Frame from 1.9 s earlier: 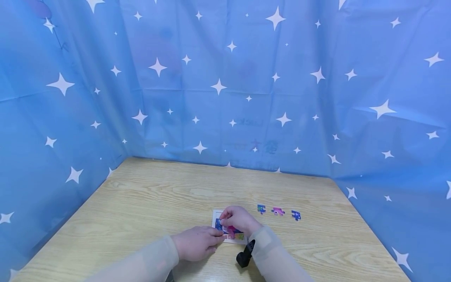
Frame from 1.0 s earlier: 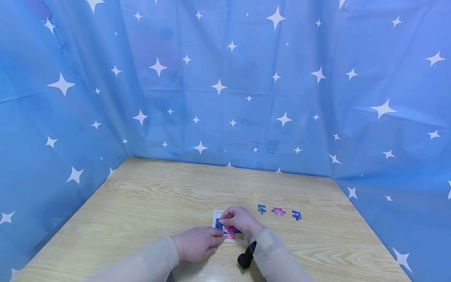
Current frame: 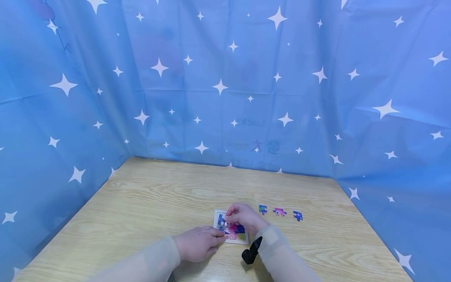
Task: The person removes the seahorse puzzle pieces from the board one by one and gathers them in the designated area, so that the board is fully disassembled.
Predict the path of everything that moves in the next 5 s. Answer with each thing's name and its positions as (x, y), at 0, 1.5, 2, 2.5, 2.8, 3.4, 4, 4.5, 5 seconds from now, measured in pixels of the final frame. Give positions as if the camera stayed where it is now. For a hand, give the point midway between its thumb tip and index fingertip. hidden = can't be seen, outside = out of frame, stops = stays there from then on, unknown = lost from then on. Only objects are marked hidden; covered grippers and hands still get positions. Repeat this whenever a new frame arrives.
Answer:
blue puzzle piece with pale fin: (223, 222) (265, 223) stops
right hand: (231, 218) (274, 222) (274, 222) (272, 220) (260, 217) (234, 221) stops

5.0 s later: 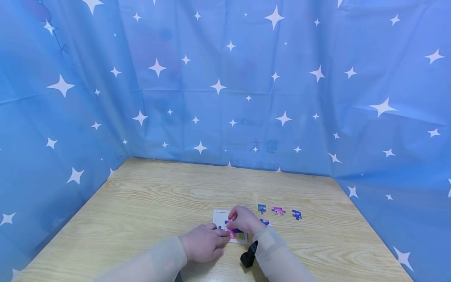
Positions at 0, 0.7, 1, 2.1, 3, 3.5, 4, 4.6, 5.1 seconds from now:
pink seahorse body puzzle piece: (230, 226) (230, 225) (230, 224) (230, 224) (230, 223) (239, 220) (261, 219) (278, 223) (282, 224)
right hand: (233, 223) (233, 223) (233, 222) (233, 219) (236, 216) (244, 214) (267, 214) (284, 218) (288, 220)

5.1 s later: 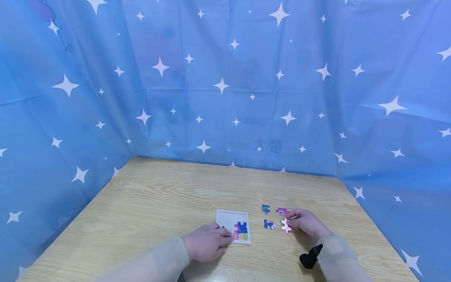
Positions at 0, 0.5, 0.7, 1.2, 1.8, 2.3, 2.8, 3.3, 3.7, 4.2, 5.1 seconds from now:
left hand: (236, 246) (236, 245) (236, 245) (236, 245) (236, 245) (237, 246) (247, 250) stops
right hand: (292, 221) (292, 222) (292, 221) (267, 212) (246, 221) stops

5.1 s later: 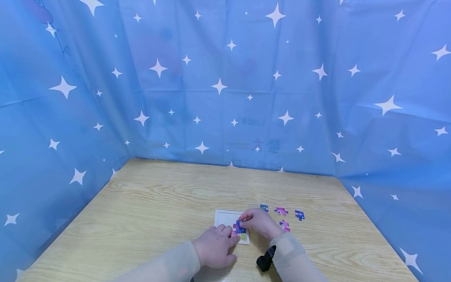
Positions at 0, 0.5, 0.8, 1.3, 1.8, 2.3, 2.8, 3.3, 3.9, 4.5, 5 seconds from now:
dark blue puzzle piece with pink tab: (240, 226) (240, 226) (240, 224) (251, 222) (272, 222) (293, 225) (303, 229) stops
right hand: (245, 223) (245, 223) (247, 221) (257, 219) (277, 219) (299, 224) (309, 227) (309, 228) (293, 218) (248, 224) (244, 231)

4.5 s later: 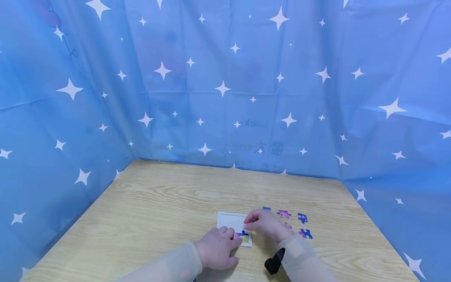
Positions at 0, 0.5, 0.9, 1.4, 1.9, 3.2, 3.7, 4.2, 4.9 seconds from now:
left hand: (247, 251) (246, 251) (237, 253) (227, 256) stops
right hand: (251, 225) (246, 233) (246, 233) (246, 232) (245, 230) (228, 234) stops

